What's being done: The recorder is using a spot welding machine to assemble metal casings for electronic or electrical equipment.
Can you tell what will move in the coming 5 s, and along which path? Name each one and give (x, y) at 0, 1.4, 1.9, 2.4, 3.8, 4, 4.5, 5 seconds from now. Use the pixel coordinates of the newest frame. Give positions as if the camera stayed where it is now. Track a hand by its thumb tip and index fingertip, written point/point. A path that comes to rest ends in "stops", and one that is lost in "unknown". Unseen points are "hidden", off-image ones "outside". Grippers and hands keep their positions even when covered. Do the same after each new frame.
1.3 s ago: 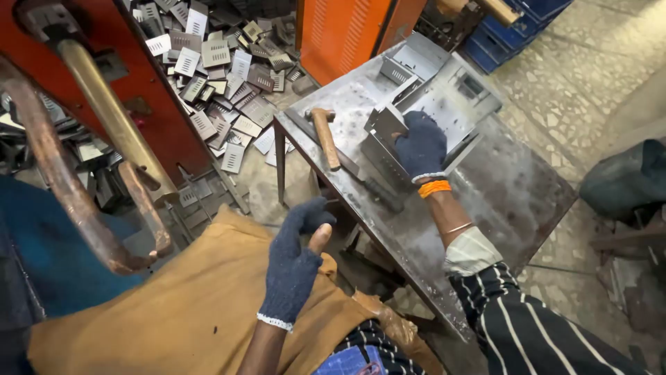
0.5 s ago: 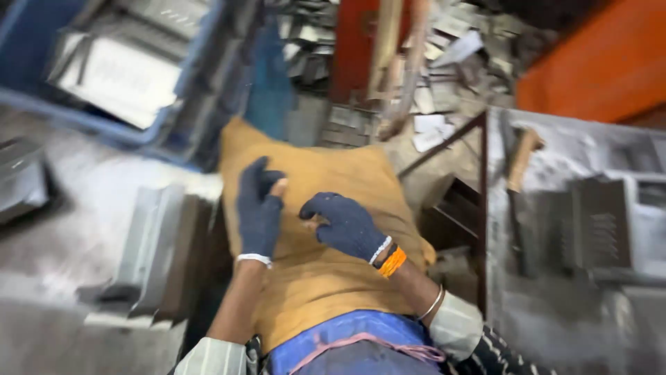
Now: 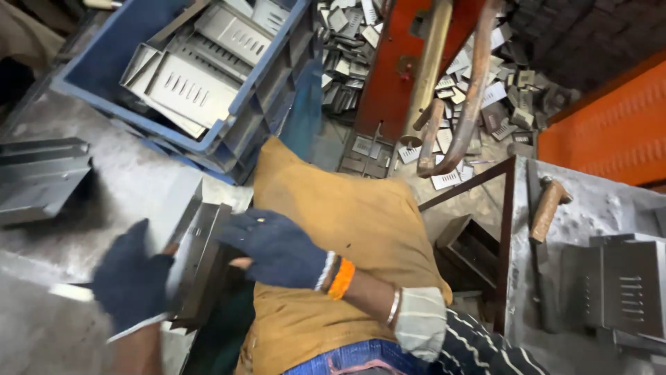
grey perforated sheet-metal casing body: (194, 262) (352, 163) (351, 151) (430, 99) (506, 188) (504, 192) (512, 175) (518, 134)
small louvered metal end panel: hidden (194, 116) (198, 112) hidden (406, 211) (409, 214) (422, 190) (429, 142)
left hand: (176, 251)/(146, 224) (220, 110)/(227, 85) (233, 103)/(229, 86) unknown
right hand: (232, 264)/(217, 235) (361, 212)/(390, 194) (354, 201)/(386, 184) (425, 193)/(453, 185) (485, 237)/(486, 217) (488, 234)/(490, 213) (492, 224)/(497, 200) (498, 180)/(499, 164)

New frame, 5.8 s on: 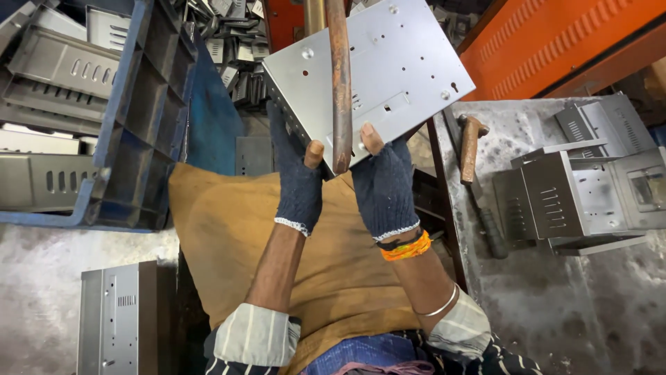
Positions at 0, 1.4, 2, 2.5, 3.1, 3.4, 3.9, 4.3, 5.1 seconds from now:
grey perforated sheet-metal casing body: (369, 81) (379, 108) (386, 93) (381, 90) (375, 81) (357, 88) (325, 89) (336, 84) (404, 148)
small louvered metal end panel: (293, 123) (356, 188) (357, 188) (375, 180) (363, 181) (357, 181) (331, 182) (327, 175) (320, 157)
left hand: (321, 146)/(275, 102) (302, 160)/(315, 141) (304, 166)/(316, 149) (354, 199)/(319, 132) (336, 182)/(307, 128) (303, 187)/(288, 140) (276, 183)/(257, 141) (292, 168)/(267, 134) (328, 181)/(306, 106)
right hand: (369, 132)/(370, 109) (414, 122)/(412, 105) (418, 124)/(413, 100) (428, 100)/(410, 86) (417, 101)/(402, 90) (399, 105)/(385, 86) (362, 105)/(354, 88) (386, 110)/(370, 95) (359, 129)/(378, 151)

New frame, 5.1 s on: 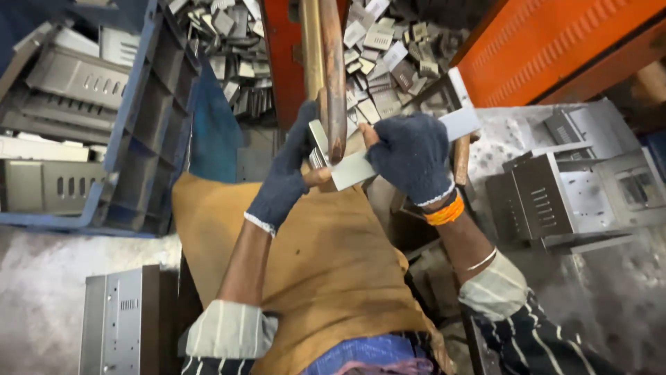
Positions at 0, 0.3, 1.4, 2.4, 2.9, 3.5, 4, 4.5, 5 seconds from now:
grey perforated sheet-metal casing body: (401, 144) (398, 146) (319, 244) (254, 132) (259, 128) (353, 232) (657, 184) (594, 189) hidden
small louvered metal end panel: (323, 154) (319, 158) (327, 229) (349, 147) (355, 138) (418, 208) (643, 249) hidden hidden
grey perforated sheet-metal casing body: (125, 321) (125, 321) (125, 321) (125, 321) (125, 321) (125, 321) (125, 321) (125, 321) (107, 356)
left hand: (330, 176)/(308, 108) (328, 178)/(311, 112) (248, 208)/(265, 206) (309, 130)/(287, 134) (315, 122)/(292, 134) (387, 218)/(370, 224) (564, 257)/(571, 250) (377, 217)/(374, 215) (169, 334)/(128, 335)
right hand: (359, 126)/(376, 147) (356, 130)/(378, 150) (387, 200)/(388, 207) (332, 176)/(352, 121) (355, 158)/(365, 115) (423, 165)/(402, 179) outside (420, 197)/(425, 197) (186, 313)/(179, 293)

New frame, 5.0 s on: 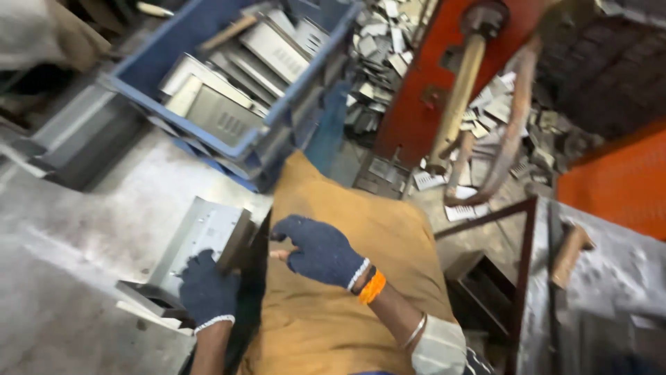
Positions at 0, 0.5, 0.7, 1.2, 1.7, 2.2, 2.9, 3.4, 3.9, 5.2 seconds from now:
grey perforated sheet-metal casing body: (198, 255) (171, 237) (236, 177) (324, 170) (375, 109) (641, 185) (543, 207) (529, 207) (528, 204) (575, 166)
small louvered metal end panel: (224, 118) (224, 118) (224, 118) (242, 126) (231, 122) (229, 90) (379, 210) (412, 218) (419, 211) (450, 161)
left hand: (233, 267)/(207, 249) (185, 266)/(187, 224) (216, 184)/(201, 144) (240, 111)/(246, 106) (229, 109)/(232, 100) (257, 97)/(261, 92) (367, 194)/(396, 205) (405, 186)/(417, 199) (411, 189)/(423, 190) (462, 194)/(444, 135)
right hand: (273, 256)/(275, 237) (225, 254)/(208, 211) (283, 230)/(294, 214) (342, 228)/(370, 219) (376, 184)/(406, 162) (491, 183)/(489, 162) (502, 246)/(512, 227) (483, 251)/(489, 232) (485, 253)/(496, 235) (506, 205)/(524, 188)

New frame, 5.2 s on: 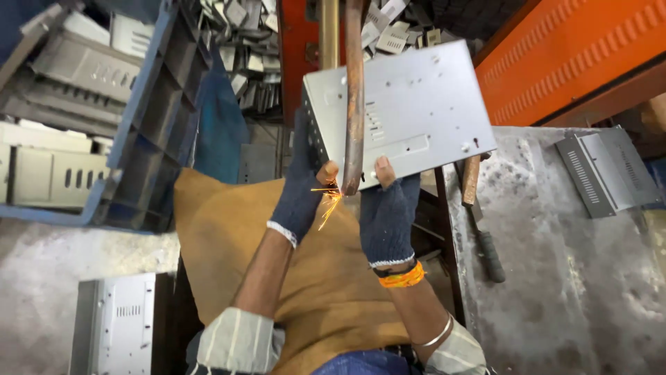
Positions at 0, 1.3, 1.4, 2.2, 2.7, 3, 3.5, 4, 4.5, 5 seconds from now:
grey perforated sheet-metal casing body: (401, 117) (401, 134) (400, 133) (398, 132) (378, 105) (370, 111) (341, 122) (312, 111) (356, 154) (398, 159)
small louvered metal end panel: (315, 135) (366, 213) (366, 214) (371, 217) (388, 193) (388, 195) (342, 210) (312, 202) (313, 189) (315, 171)
left hand: (335, 168)/(307, 105) (319, 182)/(335, 162) (320, 183)/(336, 165) (323, 195)/(336, 176) (343, 201)/(330, 162) (340, 205)/(325, 166) (300, 211)/(281, 161) (264, 199)/(257, 174) (302, 180)/(264, 156) (325, 188)/(300, 123)
right hand: (383, 162)/(398, 134) (424, 157)/(428, 136) (423, 159)/(426, 136) (423, 155)/(427, 128) (412, 115)/(405, 100) (406, 115)/(399, 98) (383, 128)/(376, 107) (368, 126)/(364, 104) (389, 158)/(399, 137) (351, 152)/(365, 165)

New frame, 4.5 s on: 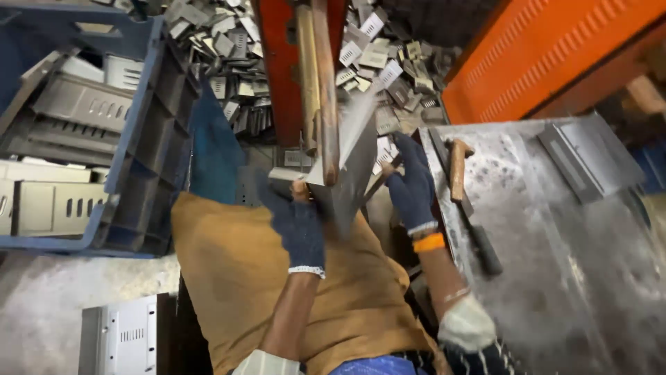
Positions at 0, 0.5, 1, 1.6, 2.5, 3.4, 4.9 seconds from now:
grey perforated sheet-metal casing body: (349, 156) (386, 155) (389, 150) (388, 201) (257, 157) (264, 137) (557, 208)
small louvered metal end panel: (312, 193) (311, 174) (311, 172) (307, 214) (346, 168) (352, 152) (490, 224)
left hand: (301, 184)/(265, 166) (322, 188)/(295, 133) (323, 189)/(304, 137) (245, 215)/(269, 186) (315, 155)/(291, 164) (316, 158)/(301, 153) (446, 260)/(455, 250)
right hand: (379, 157)/(387, 138) (343, 153)/(357, 164) (346, 162)/(360, 165) (348, 203)/(362, 210) (331, 193)/(348, 141) (356, 165)/(354, 134) (482, 205)/(496, 193)

